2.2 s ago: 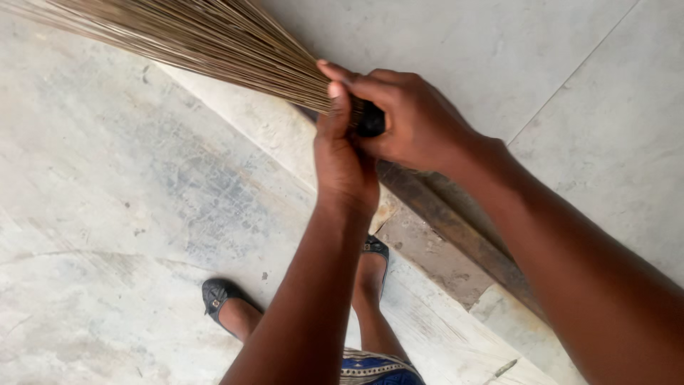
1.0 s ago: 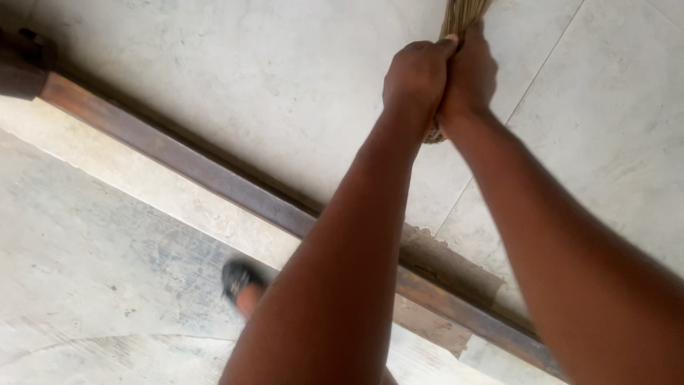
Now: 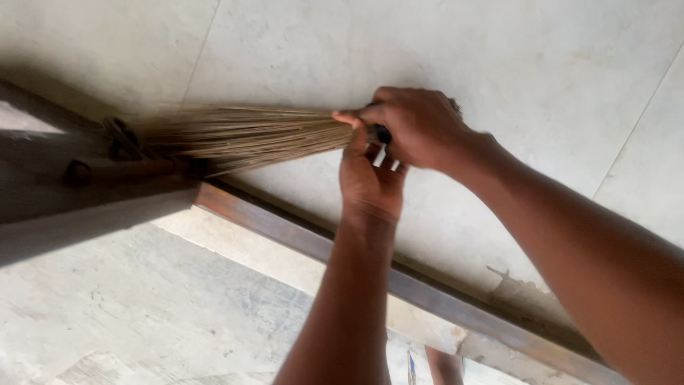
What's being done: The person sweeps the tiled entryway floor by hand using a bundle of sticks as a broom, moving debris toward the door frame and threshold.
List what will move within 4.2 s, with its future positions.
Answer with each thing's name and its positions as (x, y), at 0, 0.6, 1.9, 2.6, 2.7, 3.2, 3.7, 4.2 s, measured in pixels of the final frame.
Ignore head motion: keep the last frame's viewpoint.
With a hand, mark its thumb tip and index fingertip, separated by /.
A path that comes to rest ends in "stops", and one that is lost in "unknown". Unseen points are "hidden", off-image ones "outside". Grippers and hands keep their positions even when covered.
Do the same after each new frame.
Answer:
brown stick-bundle broom: (289, 132) (223, 94) (477, 199) (473, 232) (467, 229) (384, 54) outside outside
left hand: (358, 117)/(375, 110) (297, 99)/(318, 93) (558, 199)/(554, 199) (526, 245)/(540, 241) (532, 237)/(530, 222) (444, 73)/(454, 90) (412, 11)/(409, 40) (378, 38)/(380, 60)
right hand: (381, 129)/(353, 111) (297, 91)/(280, 78) (560, 238)/(558, 231) (537, 274)/(530, 243) (534, 258)/(528, 241) (453, 113)/(449, 91) (404, 56)/outside (382, 58)/(401, 5)

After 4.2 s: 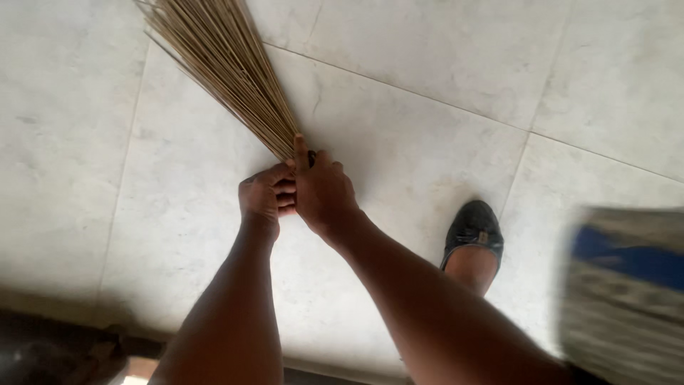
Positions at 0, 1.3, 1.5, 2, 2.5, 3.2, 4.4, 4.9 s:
brown stick-bundle broom: (248, 86) outside (194, 49) outside outside outside outside outside
left hand: (279, 163)/(286, 176) (356, 66)/(365, 76) (288, 72)/(297, 83) outside outside outside outside outside
right hand: (286, 177)/(295, 132) (353, 23)/(351, 56) (302, 91)/(272, 57) outside outside outside outside outside

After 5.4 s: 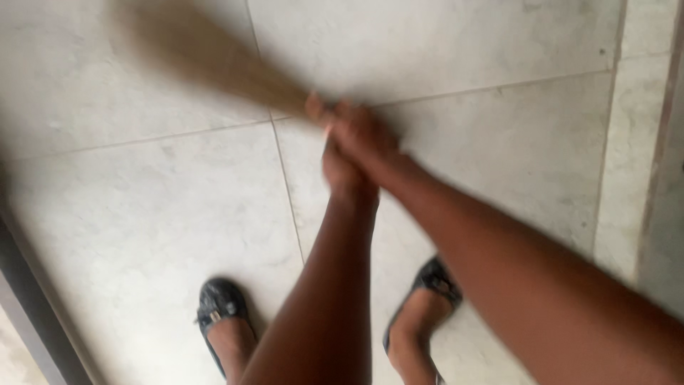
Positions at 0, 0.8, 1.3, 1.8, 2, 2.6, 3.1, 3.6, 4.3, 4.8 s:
brown stick-bundle broom: (251, 80) (149, 204) (362, 103) (187, 211) (384, 186) (511, 294) (435, 292) (395, 289) (353, 304) (235, 349)
left hand: (331, 125)/(359, 109) (238, 201)/(254, 178) (340, 146)/(342, 158) (247, 266)/(278, 251) (399, 257)/(416, 245) (441, 331)/(434, 308) (408, 354)/(397, 328) (359, 350)/(353, 303) (313, 361)/(318, 322) (282, 382)/(306, 354)
right hand: (318, 107)/(335, 133) (213, 217)/(190, 200) (334, 146)/(359, 125) (258, 287)/(243, 239) (418, 237)/(424, 229) (441, 337)/(488, 311) (368, 330)/(399, 315) (341, 313)/(369, 284) (325, 327)/(359, 306) outside/(281, 370)

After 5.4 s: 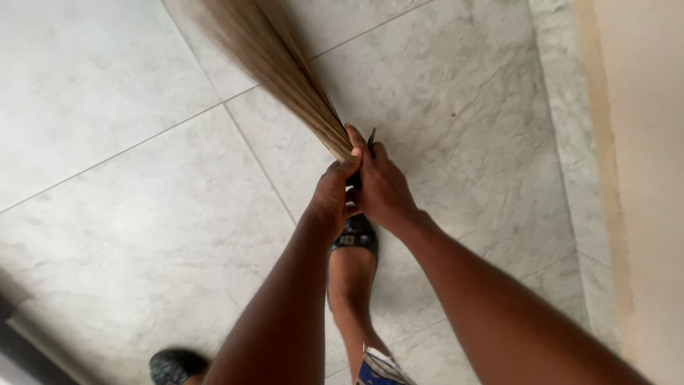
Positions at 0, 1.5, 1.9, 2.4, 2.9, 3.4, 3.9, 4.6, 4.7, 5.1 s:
brown stick-bundle broom: (299, 96) (74, 249) (172, 374) (93, 260) (148, 235) (49, 46) (172, 91) outside outside (5, 126)
left hand: (353, 153)/(359, 166) (155, 249)/(193, 224) (208, 333)/(227, 288) (132, 217)/(171, 189) (172, 184)/(194, 167) (124, 31)/(167, 61) (175, 152)/(208, 156) (73, 172)/(81, 180) (59, 184)/(83, 188) (57, 154)/(95, 151)
right hand: (355, 178)/(360, 130) (198, 274)/(153, 232) (248, 326)/(215, 311) (171, 228)/(157, 213) (210, 203)/(224, 190) (181, 71)/(166, 50) (182, 169)/(214, 154) (147, 216)/(124, 178) (139, 197)/(67, 161) (90, 191)/(98, 162)

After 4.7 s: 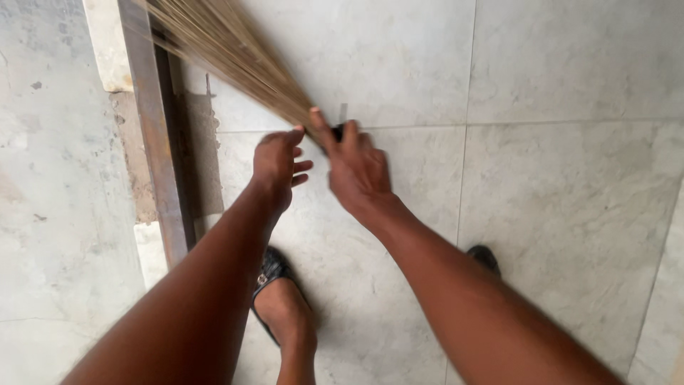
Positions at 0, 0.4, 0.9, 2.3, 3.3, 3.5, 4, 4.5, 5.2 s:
brown stick-bundle broom: (262, 80) (284, 61) (289, 34) (325, 97) (379, 62) (359, 54) outside outside outside
left hand: (304, 126)/(291, 135) (316, 102)/(323, 111) (317, 79)/(331, 95) (302, 145)/(299, 158) (372, 104)/(381, 120) (339, 103)/(349, 115) (359, 22)/(375, 59) outside/(398, 13) outside
right hand: (342, 163)/(320, 111) (306, 140)/(325, 120) (313, 107)/(322, 63) (309, 194)/(328, 154) (371, 109)/(385, 115) (352, 81)/(347, 118) (372, 51)/(415, 24) outside/(404, 28) outside

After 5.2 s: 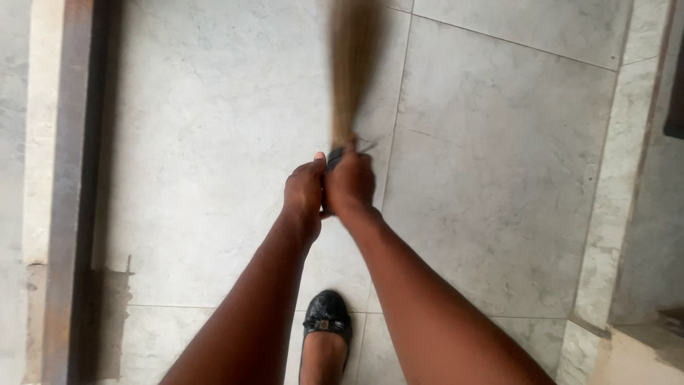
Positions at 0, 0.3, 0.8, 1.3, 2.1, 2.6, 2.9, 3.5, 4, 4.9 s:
brown stick-bundle broom: (348, 96) (232, 164) (205, 205) (298, 171) outside outside outside (2, 45) outside outside
left hand: (318, 159)/(330, 169) (284, 191)/(300, 190) (261, 205)/(283, 211) (286, 209)/(278, 212) outside/(14, 210) outside/(5, 194) outside/(10, 155) (15, 76)/(49, 109) outside outside
right hand: (338, 143)/(338, 153) (295, 190)/(306, 191) (280, 233)/(283, 225) (276, 214)/(276, 217) outside/(3, 183) outside outside outside/(40, 56) outside outside

